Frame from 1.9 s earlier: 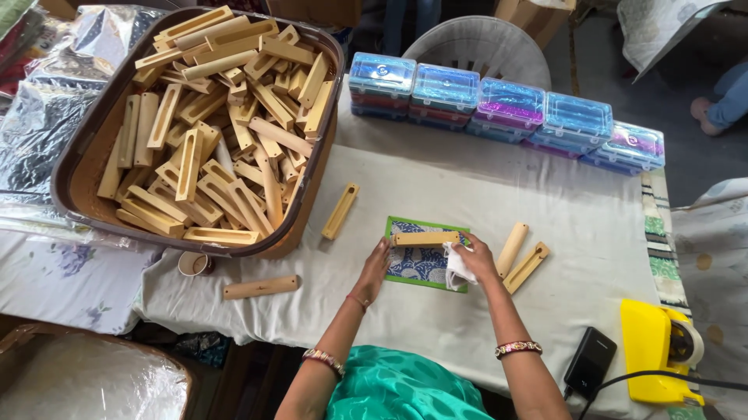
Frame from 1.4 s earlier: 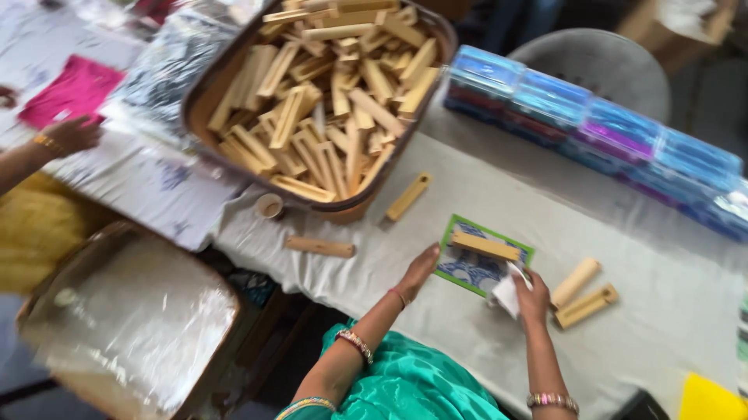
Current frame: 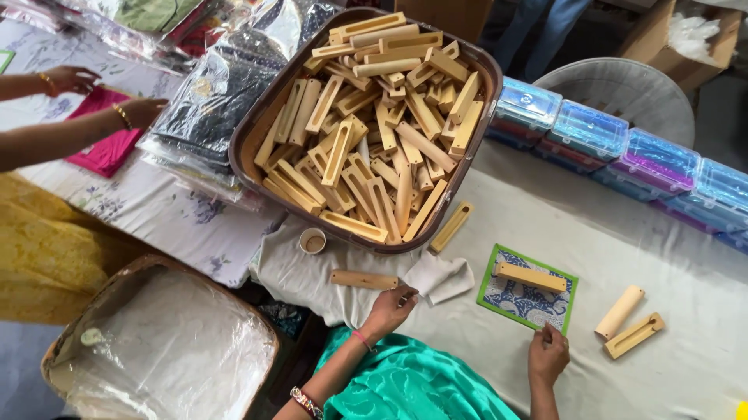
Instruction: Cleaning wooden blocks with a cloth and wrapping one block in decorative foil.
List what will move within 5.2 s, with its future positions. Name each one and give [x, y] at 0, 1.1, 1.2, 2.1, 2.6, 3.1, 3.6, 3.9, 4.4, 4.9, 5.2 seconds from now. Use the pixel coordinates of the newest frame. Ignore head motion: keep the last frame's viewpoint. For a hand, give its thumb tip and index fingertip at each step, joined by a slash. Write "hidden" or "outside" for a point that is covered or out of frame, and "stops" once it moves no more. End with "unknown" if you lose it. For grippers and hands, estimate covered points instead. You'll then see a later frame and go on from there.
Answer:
stacked wooden block: [532, 276] [532, 276] [532, 276] [552, 288] [478, 245] [532, 296] [533, 291] [532, 290] [528, 280] [516, 280] [527, 263]
left hand: [415, 298]/[415, 293] [418, 325]/[415, 318] [412, 313]/[409, 305] [526, 303]/[533, 277] [471, 251]/[470, 244] [519, 301]/[522, 292] [510, 302]/[512, 273] [463, 312]/[459, 299] [411, 319]/[411, 313] [394, 325]/[394, 319] [350, 336]/[352, 332]
right hand: [539, 329]/[547, 323] [536, 320]/[546, 308] [536, 320]/[546, 309] [532, 378]/[544, 366] [541, 401]/[540, 392] [582, 404]/[580, 398] [573, 351]/[572, 345] [534, 300]/[544, 279] [533, 287]/[535, 273] [519, 290]/[521, 270] [528, 274]/[532, 255]

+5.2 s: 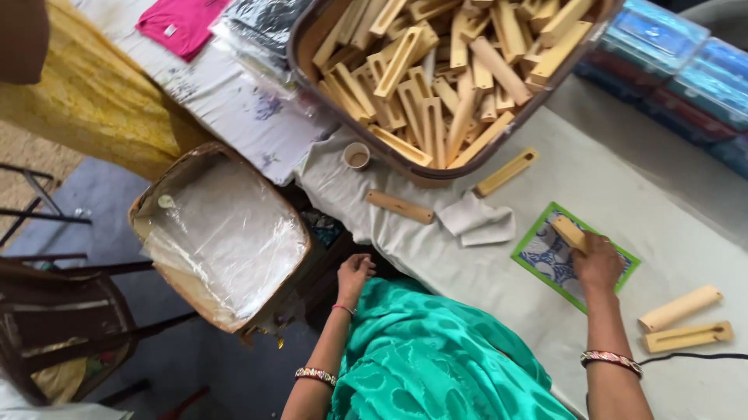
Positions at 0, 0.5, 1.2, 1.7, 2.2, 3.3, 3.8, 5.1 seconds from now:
blue and silver foil sheet: [323, 226] [323, 226] [323, 226] [329, 218] [315, 219] [532, 286] stops
left hand: [368, 259]/[372, 257] [350, 241]/[336, 234] [352, 227]/[346, 234] [334, 223]/[333, 224] [289, 218]/[292, 219] [514, 258]/[510, 243] [516, 246]/[507, 257] [495, 267]/[520, 239]
right hand: [573, 250]/[585, 231] [514, 257]/[521, 239] [505, 265]/[513, 250] [509, 267]/[516, 251] [508, 267]/[515, 255] [554, 292]/[556, 288] [576, 299]/[570, 294] [578, 305]/[566, 315]

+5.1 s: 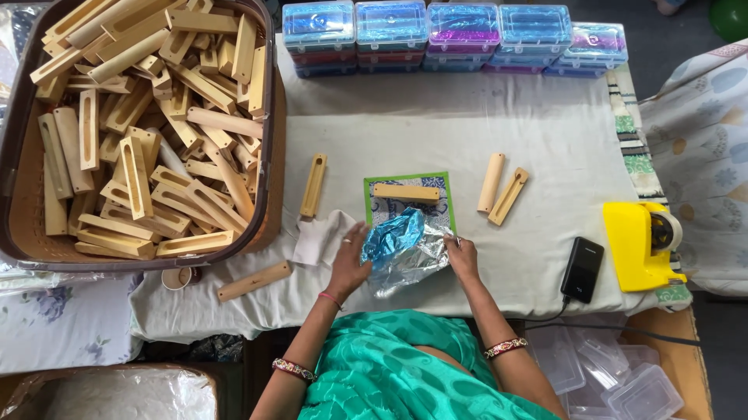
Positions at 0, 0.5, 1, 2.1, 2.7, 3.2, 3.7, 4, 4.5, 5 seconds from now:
blue and silver foil sheet: [404, 251] [409, 252] [399, 241] [395, 244] [375, 243] [374, 240] [379, 241] [382, 238] [389, 234] [393, 258]
left hand: [370, 262]/[368, 227] [384, 265]/[377, 227] [342, 215]/[347, 218] [360, 218]/[354, 211] [347, 218]/[330, 207] [331, 223]/[329, 217] [343, 229]/[336, 218] [339, 229]/[336, 229] [352, 238]/[352, 224] [347, 237]/[351, 231]
right hand: [445, 236]/[445, 249] [445, 239]/[445, 252] [450, 240]/[446, 248] [380, 256]/[376, 233] [384, 252]/[385, 225] [396, 252]/[396, 226] [400, 222]/[414, 199] [412, 221]/[415, 212] [425, 220]/[428, 213] [413, 224]/[413, 216]

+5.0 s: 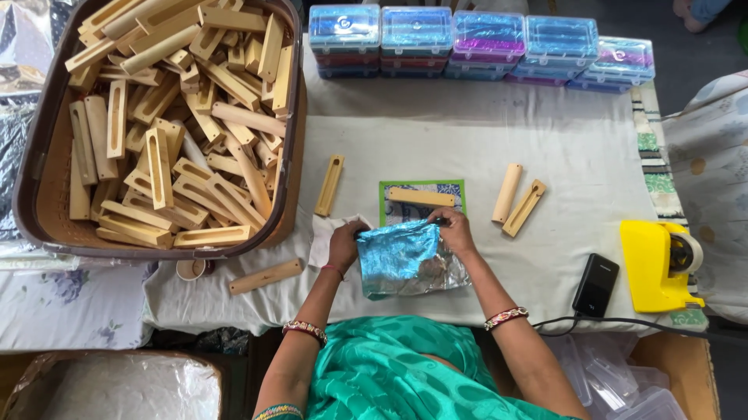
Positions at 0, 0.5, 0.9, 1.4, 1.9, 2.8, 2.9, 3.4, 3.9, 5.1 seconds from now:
stacked wooden block: [422, 197] [422, 197] [422, 197] [422, 197] [422, 197] [422, 197] [422, 197] [435, 178] [469, 168] [469, 168]
blue and silver foil sheet: [407, 259] [405, 260] [401, 261] [401, 260] [403, 259] [399, 243] [400, 242] [400, 240] [401, 244] [421, 221]
left hand: [362, 235]/[367, 229] [357, 229]/[365, 228] [356, 229]/[363, 227] [384, 249]/[379, 223] [385, 250]/[380, 223] [403, 253]/[399, 226] [402, 256]/[399, 228] [402, 257]/[399, 228] [403, 257]/[400, 229] [420, 246]/[418, 217]
right hand: [428, 226]/[429, 218] [454, 242]/[441, 230] [379, 268]/[374, 243] [388, 265]/[392, 237] [429, 230]/[442, 212] [435, 245]/[438, 243] [445, 231]/[450, 224] [446, 193]/[448, 177] [413, 207]/[421, 194] [425, 214]/[437, 188]

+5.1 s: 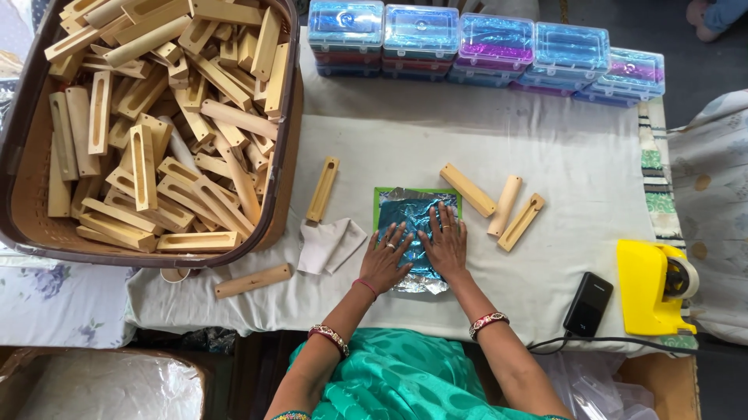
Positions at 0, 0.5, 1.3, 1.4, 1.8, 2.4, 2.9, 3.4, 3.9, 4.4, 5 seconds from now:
left hand: [412, 265]/[411, 234] [413, 258]/[413, 226] [408, 234]/[407, 209] [411, 231]/[409, 207] [416, 244]/[408, 208] [419, 245]/[410, 207] [418, 244]/[412, 206] [417, 245]/[411, 207] [419, 243]/[411, 205] [415, 241]/[403, 218] [418, 246]/[410, 205]
right hand: [419, 232]/[433, 205] [425, 232]/[438, 207] [408, 227]/[414, 204] [410, 227]/[413, 204] [414, 229]/[434, 205] [424, 271]/[434, 243] [416, 242]/[424, 221] [443, 233]/[466, 218] [436, 301]/[436, 283] [390, 262]/[391, 255] [421, 239]/[436, 216]

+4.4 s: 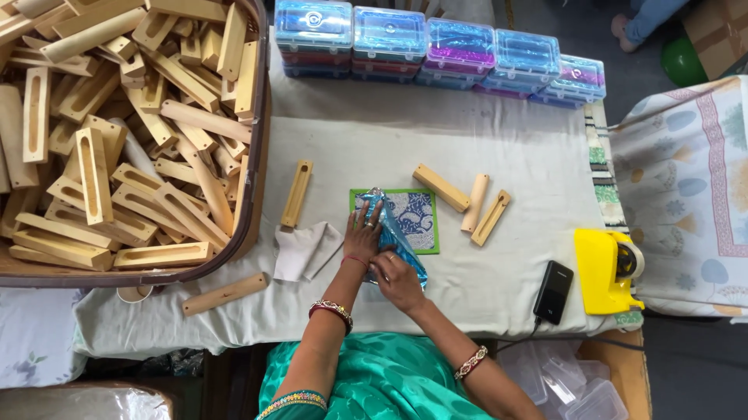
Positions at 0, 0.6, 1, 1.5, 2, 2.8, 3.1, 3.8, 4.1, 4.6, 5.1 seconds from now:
stacked wooden block: [442, 187] [442, 187] [442, 187] [442, 187] [442, 186] [441, 185] [416, 205] [404, 211] [405, 209] [398, 215] [436, 197]
left hand: [394, 245]/[380, 223] [397, 250]/[388, 209] [395, 252]/[389, 210] [396, 250]/[390, 209] [398, 249]/[390, 207] [399, 250]/[391, 209] [398, 249]/[391, 208] [398, 248]/[384, 210] [396, 243]/[392, 224] [395, 263]/[396, 231] [395, 262]/[396, 230]
right hand: [373, 268]/[372, 260] [400, 243]/[414, 219] [398, 245]/[426, 204] [409, 272]/[415, 242] [446, 204]/[455, 182] [444, 199]/[449, 180] [423, 221]/[429, 199] [410, 223]/[412, 203] [412, 221]/[414, 203] [406, 227]/[408, 207] [438, 212]/[445, 196]

